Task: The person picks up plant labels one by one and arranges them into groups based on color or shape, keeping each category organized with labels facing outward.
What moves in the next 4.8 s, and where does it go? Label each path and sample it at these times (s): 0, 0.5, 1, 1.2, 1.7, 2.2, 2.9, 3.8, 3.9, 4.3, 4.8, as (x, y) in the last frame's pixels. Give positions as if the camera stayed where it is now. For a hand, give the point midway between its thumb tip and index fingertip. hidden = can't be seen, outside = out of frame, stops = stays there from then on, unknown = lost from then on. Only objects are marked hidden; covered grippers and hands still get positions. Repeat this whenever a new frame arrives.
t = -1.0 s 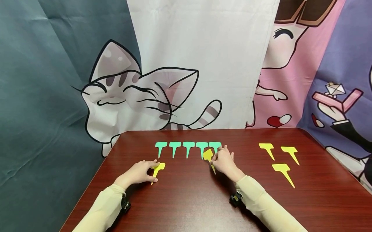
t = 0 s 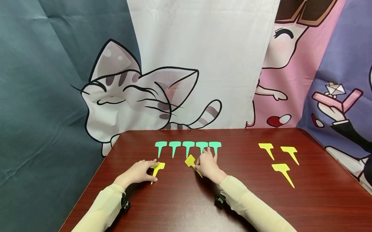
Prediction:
yellow T-shaped plant label: (191, 163) (186, 165) (181, 167) (178, 168) (175, 169) stops
right hand: (195, 170) (189, 172) (185, 174) (183, 175) (179, 175) (176, 173) (176, 171) (184, 166) (186, 164) (193, 160) (205, 159)

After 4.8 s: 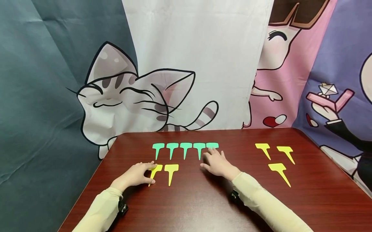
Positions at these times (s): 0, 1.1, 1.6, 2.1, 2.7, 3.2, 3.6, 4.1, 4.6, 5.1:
right hand: (202, 160) (237, 162) (249, 165) (263, 167) (275, 169) (283, 173) stops

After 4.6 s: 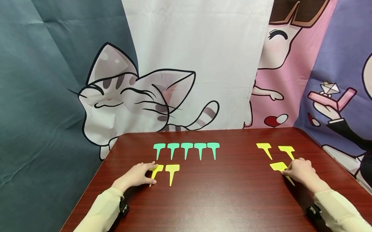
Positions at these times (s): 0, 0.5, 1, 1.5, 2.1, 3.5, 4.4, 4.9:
yellow T-shaped plant label: (281, 169) (280, 168) (277, 166) (276, 165) (274, 166) (254, 162) (238, 159) (227, 158)
right hand: (285, 174) (284, 175) (283, 174) (281, 174) (279, 173) (259, 169) (242, 165) (230, 164)

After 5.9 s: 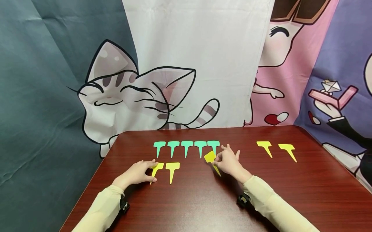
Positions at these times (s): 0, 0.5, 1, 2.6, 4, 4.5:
yellow T-shaped plant label: (212, 159) (204, 162) (198, 163) (189, 167) stops
right hand: (215, 166) (207, 168) (201, 170) (193, 171) (192, 167) (199, 159)

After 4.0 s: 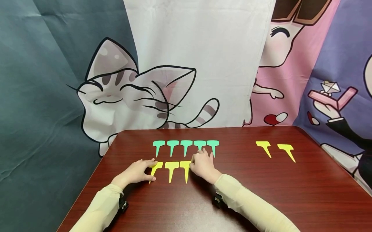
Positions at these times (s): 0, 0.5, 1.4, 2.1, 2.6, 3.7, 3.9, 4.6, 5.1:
right hand: (191, 166) (198, 159) (218, 151) (234, 151) (249, 152) (266, 152) stops

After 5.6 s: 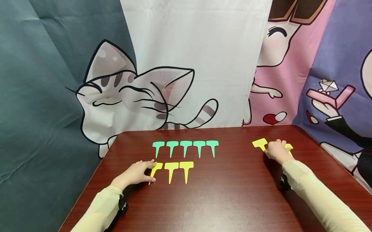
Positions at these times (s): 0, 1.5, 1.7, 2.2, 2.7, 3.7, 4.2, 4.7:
yellow T-shaped plant label: (261, 145) (261, 144) (260, 144) (258, 144) (251, 142) (235, 147) (227, 151) (221, 155)
right hand: (268, 153) (267, 154) (266, 155) (264, 155) (257, 154) (240, 158) (233, 161) (227, 166)

